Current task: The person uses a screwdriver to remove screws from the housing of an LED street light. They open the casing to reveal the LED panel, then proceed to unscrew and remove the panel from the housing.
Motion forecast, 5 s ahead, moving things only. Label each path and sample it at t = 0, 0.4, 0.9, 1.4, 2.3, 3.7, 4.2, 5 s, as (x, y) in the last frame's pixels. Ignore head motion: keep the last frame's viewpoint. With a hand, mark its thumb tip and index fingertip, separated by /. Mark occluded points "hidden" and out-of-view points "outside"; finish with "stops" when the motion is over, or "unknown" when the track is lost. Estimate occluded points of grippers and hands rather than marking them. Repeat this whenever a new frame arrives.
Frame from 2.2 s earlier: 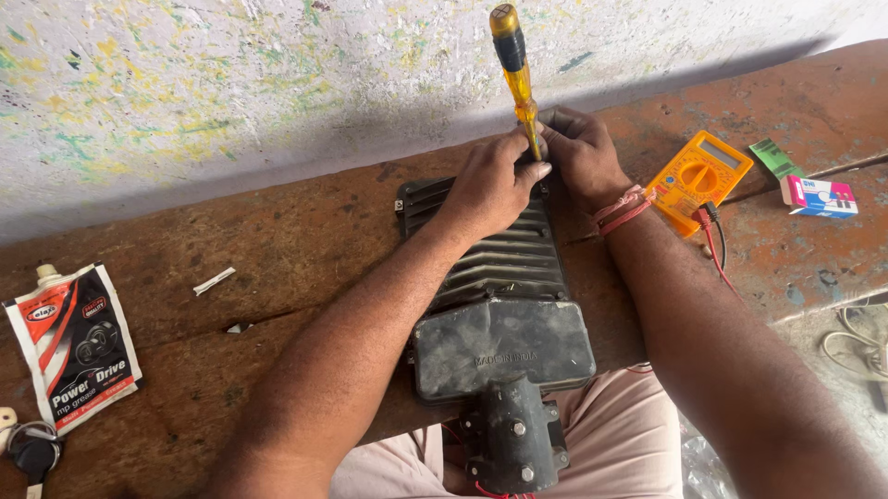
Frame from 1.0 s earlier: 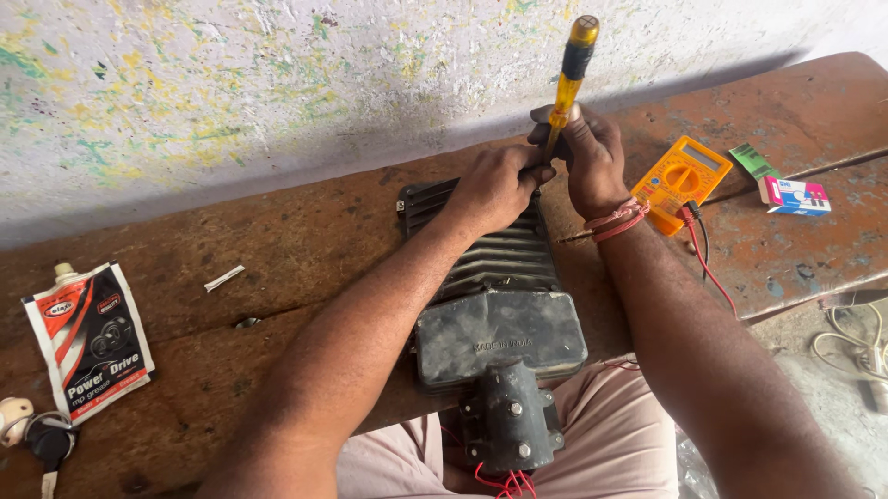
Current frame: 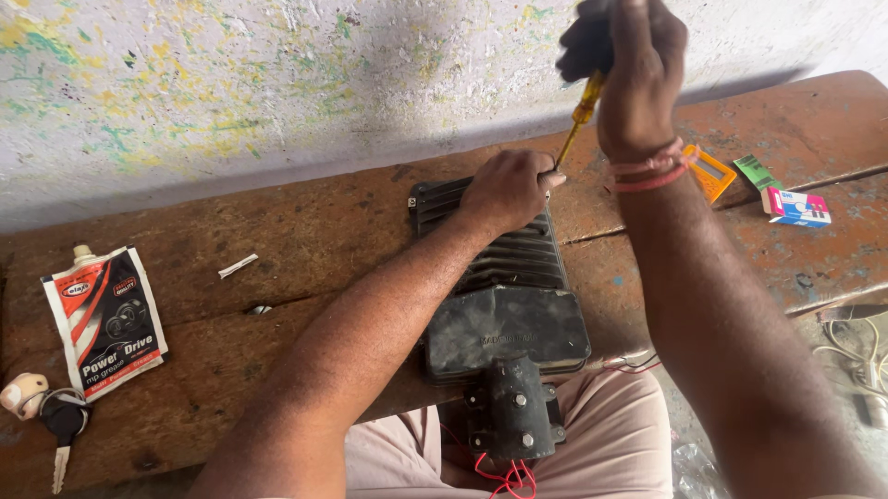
right hand: outside/(590, 14) outside/(599, 52) (605, 12)/(592, 60) outside/(606, 38) (650, 1)/(588, 26) (653, 8)/(609, 36) outside/(592, 57) (652, 28)/(606, 49)

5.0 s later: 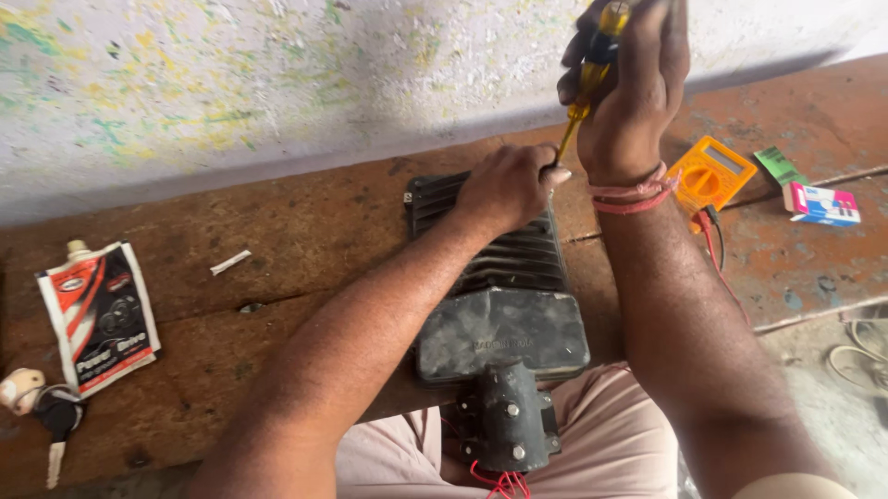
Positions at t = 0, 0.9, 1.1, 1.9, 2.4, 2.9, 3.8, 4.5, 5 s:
yellow and black screwdriver: (583, 100) (598, 103) (611, 105) (623, 98) (617, 97) (631, 91) (641, 84) (644, 90) (624, 138)
left hand: (567, 170)/(551, 170) (570, 174)/(550, 175) (570, 177)/(552, 175) (573, 176)/(553, 177) (572, 175)/(553, 175) (573, 179)/(553, 177) (569, 175)/(556, 172) (552, 196)/(551, 194) (568, 192)/(555, 183)
right hand: (659, 15)/(609, 38) (660, 28)/(600, 36) (635, 16)/(601, 32) (607, 47)/(601, 28) (613, 43)/(593, 33) (597, 59)/(593, 37) (618, 41)/(565, 47) (623, 16)/(605, 20) (560, 114)/(576, 104)

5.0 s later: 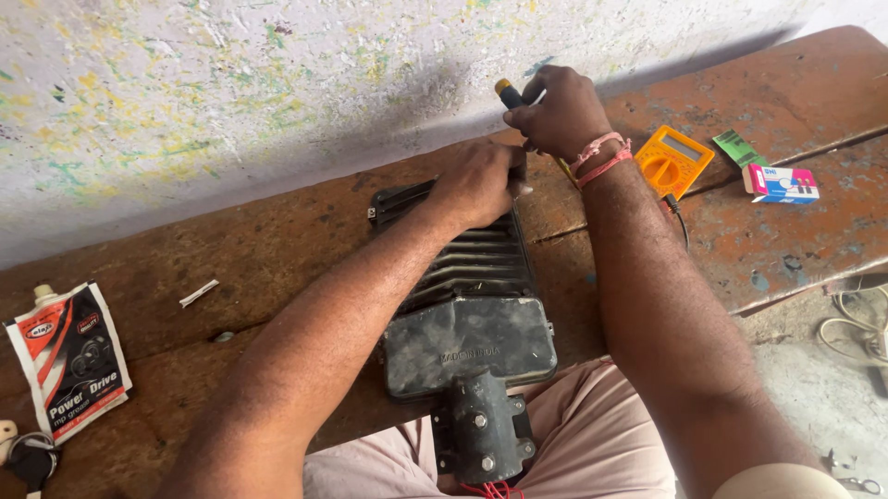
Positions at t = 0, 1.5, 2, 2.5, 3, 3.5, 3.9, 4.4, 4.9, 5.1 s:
yellow and black screwdriver: (544, 139) (484, 183) (484, 183) (484, 183) (484, 183) (484, 183) (495, 192) (520, 160) (70, 236) (107, 217)
dark grey LED street light: (463, 309) (470, 307) (473, 303) (473, 306) (467, 307) (467, 310) (467, 308) (488, 308) (478, 306) (469, 308)
small metal clip: (511, 194) (511, 194) (512, 187) (507, 186) hidden hidden hidden (553, 185) stops
left hand: (528, 190)/(514, 182) (454, 208)/(429, 189) (450, 195)/(428, 185) (444, 196)/(426, 153) (438, 203)/(419, 165) (380, 225)/(356, 210) (399, 242)/(365, 197) (424, 213)/(406, 190) (404, 178)/(411, 175) (411, 184)/(415, 177)
right hand: (511, 114)/(526, 102) (522, 184)/(506, 164) (523, 194)/(517, 180) (519, 193)/(520, 178) (577, 151)/(575, 147) (537, 150)/(548, 127) (536, 169)/(542, 143) (615, 107)/(629, 62) (392, 104)/(402, 23) (383, 107)/(381, 37)

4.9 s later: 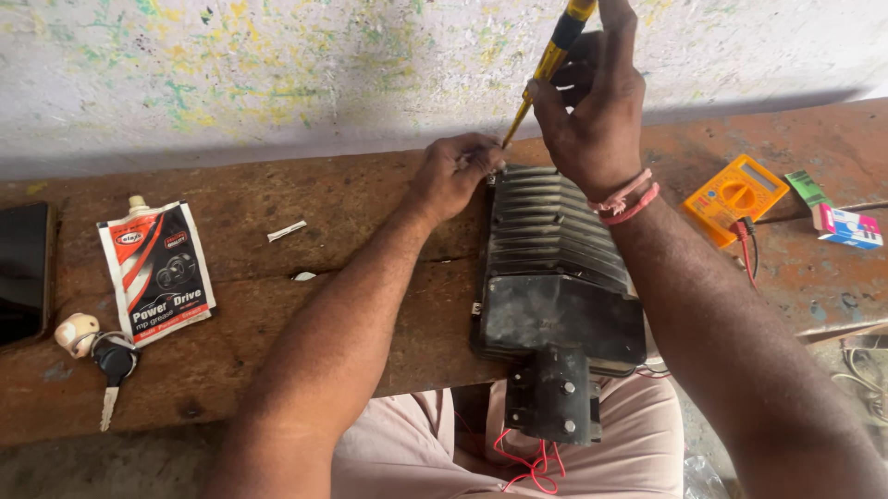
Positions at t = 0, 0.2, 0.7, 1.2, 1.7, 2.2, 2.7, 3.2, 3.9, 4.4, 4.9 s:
yellow and black screwdriver: (538, 83) (506, 86) (509, 93) (510, 100) (513, 95) (505, 96) (514, 95) (529, 100) (524, 102) (524, 101) (532, 96)
left hand: (501, 156)/(504, 156) (503, 164)/(505, 158) (503, 165)/(504, 165) (503, 164)/(502, 167) stops
right hand: (538, 79)/(596, 2) (524, 81)/(562, 12) (519, 88)/(561, 17) outside/(520, 38) outside/(522, 29) (553, 5)/(538, 22) (558, 1)/(520, 25) outside/(533, 28) (554, 9)/(535, 24) (542, 14)/(529, 21) (535, 19)/(525, 11)

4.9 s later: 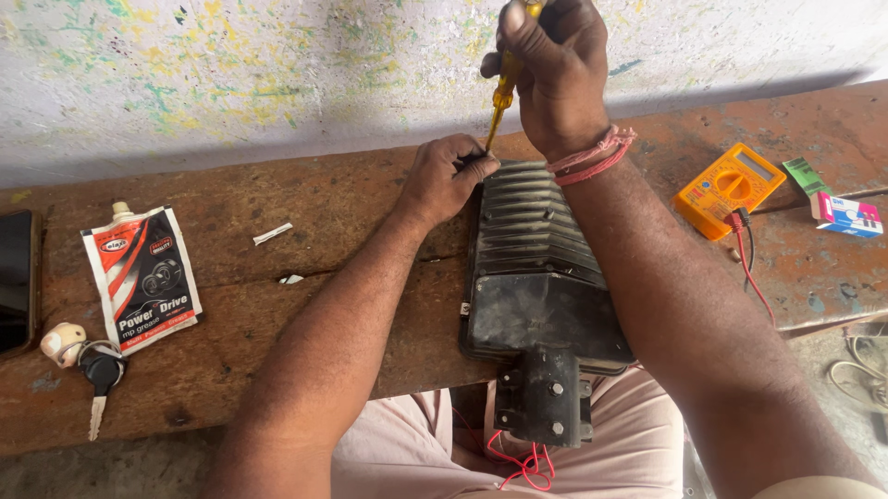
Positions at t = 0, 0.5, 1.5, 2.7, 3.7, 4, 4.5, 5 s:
yellow and black screwdriver: (504, 91) (510, 87) (511, 79) (625, 54) (585, 135) (588, 136) (612, 118) (648, 141)
left hand: (498, 165)/(489, 166) (499, 165)/(487, 166) (507, 170)/(478, 169) (490, 181)/(482, 169) stops
right hand: (521, 8)/outside (484, 44)/(499, 14) (462, 98)/(482, 63) (604, 84)/(623, 45) (538, 160)/(512, 152) (540, 162)/(515, 151) (560, 131)/(530, 133) (596, 153)/(608, 140)

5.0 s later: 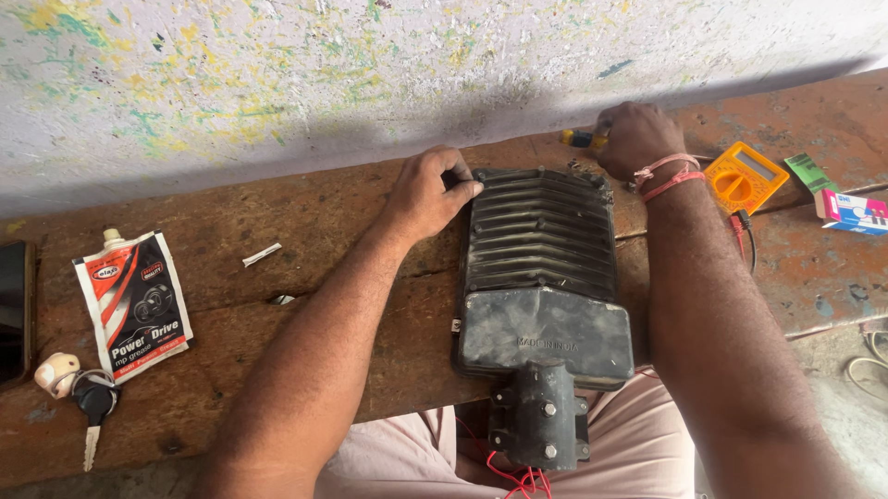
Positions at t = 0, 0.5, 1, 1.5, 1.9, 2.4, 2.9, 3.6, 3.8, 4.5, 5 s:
yellow and black screwdriver: (624, 146) (619, 143) (619, 143) (619, 143) (619, 143) (619, 143) (619, 143) (619, 143) (619, 143) (610, 127) (676, 106)
small metal clip: hidden hidden hidden hidden (464, 179) (458, 168) (489, 168) (589, 172) (611, 172) hidden hidden
left hand: (478, 188)/(464, 187) (478, 190)/(465, 185) (478, 188)/(471, 180) (478, 184)/(466, 177) (472, 173)/(464, 177) (451, 151)/(451, 152) (485, 161)/(481, 163) (483, 177)/(487, 155) (477, 177)/(483, 159) (517, 372)/(544, 263) (485, 383)/(515, 278)
right hand: (587, 153)/(600, 139) (529, 149)/(534, 146) (522, 165)/(515, 167) (527, 162)/(525, 161) (528, 163)/(525, 159) (528, 169)/(524, 169) (484, 175)/(495, 153) (605, 150)/(605, 152) (608, 157)/(617, 156) (586, 113)/(581, 103) (596, 86)/(595, 69)

